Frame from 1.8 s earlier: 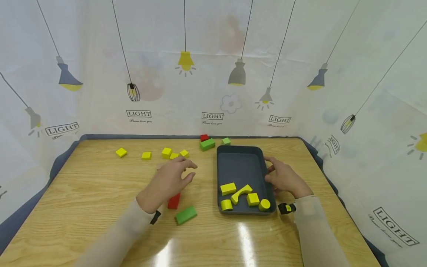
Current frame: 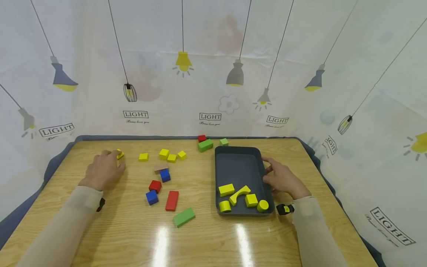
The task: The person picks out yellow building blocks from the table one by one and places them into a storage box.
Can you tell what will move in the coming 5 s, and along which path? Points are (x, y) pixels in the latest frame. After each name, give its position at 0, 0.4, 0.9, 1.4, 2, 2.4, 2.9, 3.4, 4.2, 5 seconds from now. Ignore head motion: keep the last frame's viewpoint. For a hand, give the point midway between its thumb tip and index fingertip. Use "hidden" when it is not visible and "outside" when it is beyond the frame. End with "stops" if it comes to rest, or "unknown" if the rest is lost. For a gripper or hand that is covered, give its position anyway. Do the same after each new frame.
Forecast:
flat yellow square block: (120, 154) (120, 155) (121, 160) (123, 163) (127, 161) (134, 160) (146, 160) (167, 158) (207, 167) (224, 175)
left hand: (127, 158) (128, 157) (129, 160) (130, 163) (135, 161) (142, 160) (153, 159) (174, 159) (211, 168) (226, 175)

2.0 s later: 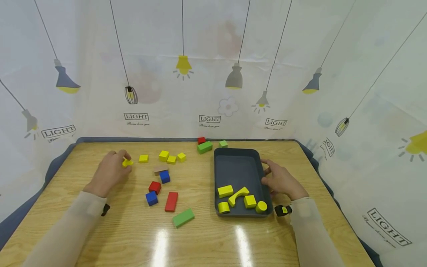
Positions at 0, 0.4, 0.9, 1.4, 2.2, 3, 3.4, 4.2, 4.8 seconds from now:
flat yellow square block: (127, 162) (134, 161) (146, 161) (166, 159) (206, 169) (223, 176) (221, 181) stops
left hand: (135, 162) (142, 161) (153, 160) (174, 160) (210, 169) (225, 176) (226, 176) (209, 166) (179, 157)

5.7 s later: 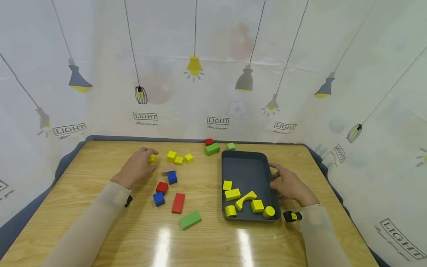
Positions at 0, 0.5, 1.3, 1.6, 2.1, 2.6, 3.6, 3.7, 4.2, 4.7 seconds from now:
flat yellow square block: (153, 159) (155, 164) (157, 165) (158, 163) (169, 161) (186, 161) (233, 173) (236, 176) (239, 186) (239, 186)
left hand: (160, 159) (161, 162) (163, 163) (165, 162) (175, 161) (191, 160) (236, 173) (239, 175) (239, 175) (213, 162)

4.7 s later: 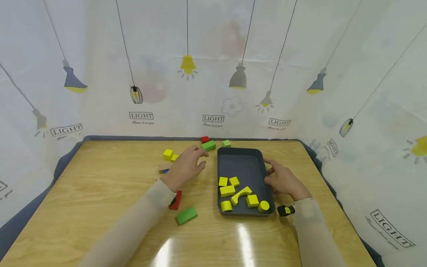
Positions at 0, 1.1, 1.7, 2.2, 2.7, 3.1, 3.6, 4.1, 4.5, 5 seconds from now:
yellow cube: (167, 154) (171, 153) (172, 153) (182, 149) (202, 150) (216, 157) (225, 162) (227, 167) stops
left hand: (208, 159) (176, 153) (177, 152) (188, 150) (206, 151) (220, 158) (229, 162) (230, 164) (221, 160) (202, 155)

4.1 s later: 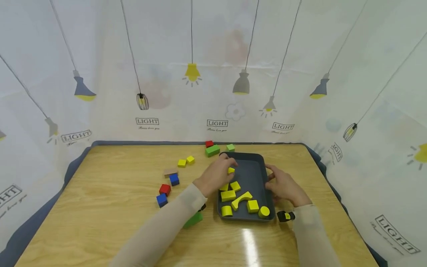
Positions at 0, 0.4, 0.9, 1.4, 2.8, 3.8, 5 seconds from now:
small yellow cube: (190, 159) (190, 159) (190, 159) (190, 158) (193, 159) (217, 161) (244, 176)
left hand: (234, 168) (225, 164) (206, 159) (195, 157) (196, 159) (220, 161) (245, 175)

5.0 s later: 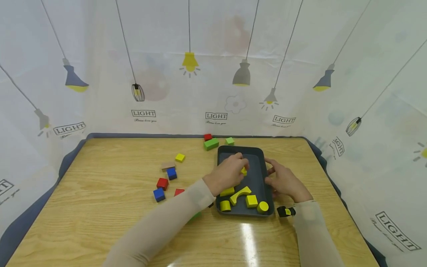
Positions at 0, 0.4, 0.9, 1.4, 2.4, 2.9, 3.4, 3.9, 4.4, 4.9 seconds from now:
small yellow block: (179, 157) (179, 157) (179, 157) (179, 157) (184, 158) (185, 161) (187, 160) (189, 160) (197, 160) (209, 159)
left hand: (245, 170) (244, 171) (237, 166) (222, 156) (189, 159) (188, 161) (189, 160) (192, 160) (201, 160) (213, 159)

